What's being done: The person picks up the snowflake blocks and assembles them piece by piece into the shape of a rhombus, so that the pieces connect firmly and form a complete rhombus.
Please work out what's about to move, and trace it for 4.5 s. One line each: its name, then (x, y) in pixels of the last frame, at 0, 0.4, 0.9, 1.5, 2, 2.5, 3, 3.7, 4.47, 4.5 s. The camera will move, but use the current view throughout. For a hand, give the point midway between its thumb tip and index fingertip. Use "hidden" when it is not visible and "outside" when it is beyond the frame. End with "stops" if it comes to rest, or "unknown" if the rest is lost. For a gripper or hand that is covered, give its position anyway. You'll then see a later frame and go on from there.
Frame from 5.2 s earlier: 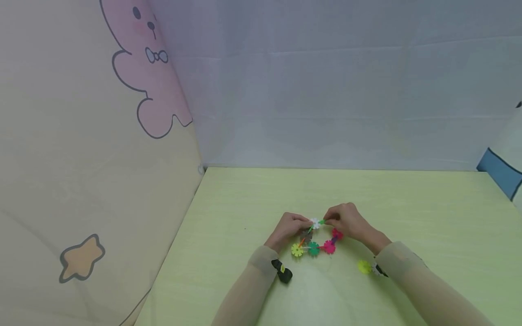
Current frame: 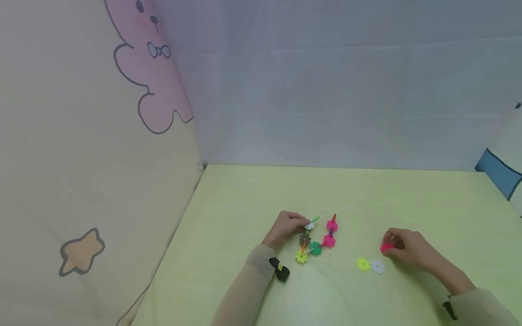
pink snowflake block: (387, 248) (364, 220) (335, 212) (327, 216) (325, 217) (325, 217) stops
right hand: (381, 248) (361, 220) (333, 210) (326, 213) (324, 212) (322, 213) stops

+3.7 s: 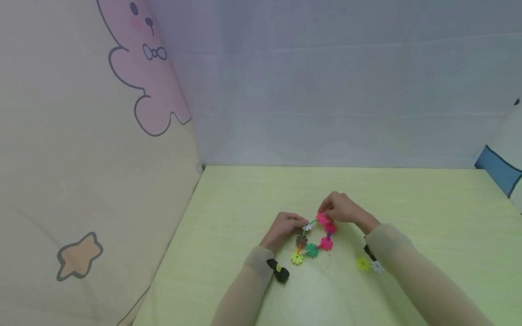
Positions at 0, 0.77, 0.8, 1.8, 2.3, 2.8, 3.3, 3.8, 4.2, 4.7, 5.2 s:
yellow snowflake block: (363, 264) (363, 264) (363, 264) (363, 264) (363, 264) (361, 260) (358, 245) (350, 228) (335, 212) (325, 213) (323, 214)
right hand: (320, 214) (318, 215) (318, 215) (327, 218) (352, 259) (357, 262) (355, 246) (347, 226) (335, 210) (325, 211) (323, 212)

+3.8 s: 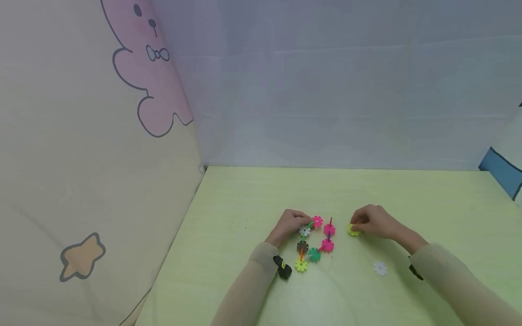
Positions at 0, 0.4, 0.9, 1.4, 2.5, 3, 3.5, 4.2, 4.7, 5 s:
yellow snowflake block: (353, 230) (338, 214) (328, 214) (326, 215) (325, 216) (323, 219) stops
right hand: (350, 228) (338, 212) (328, 213) (325, 214) (325, 217) (323, 219) (324, 218) (321, 217) (320, 215) (333, 214)

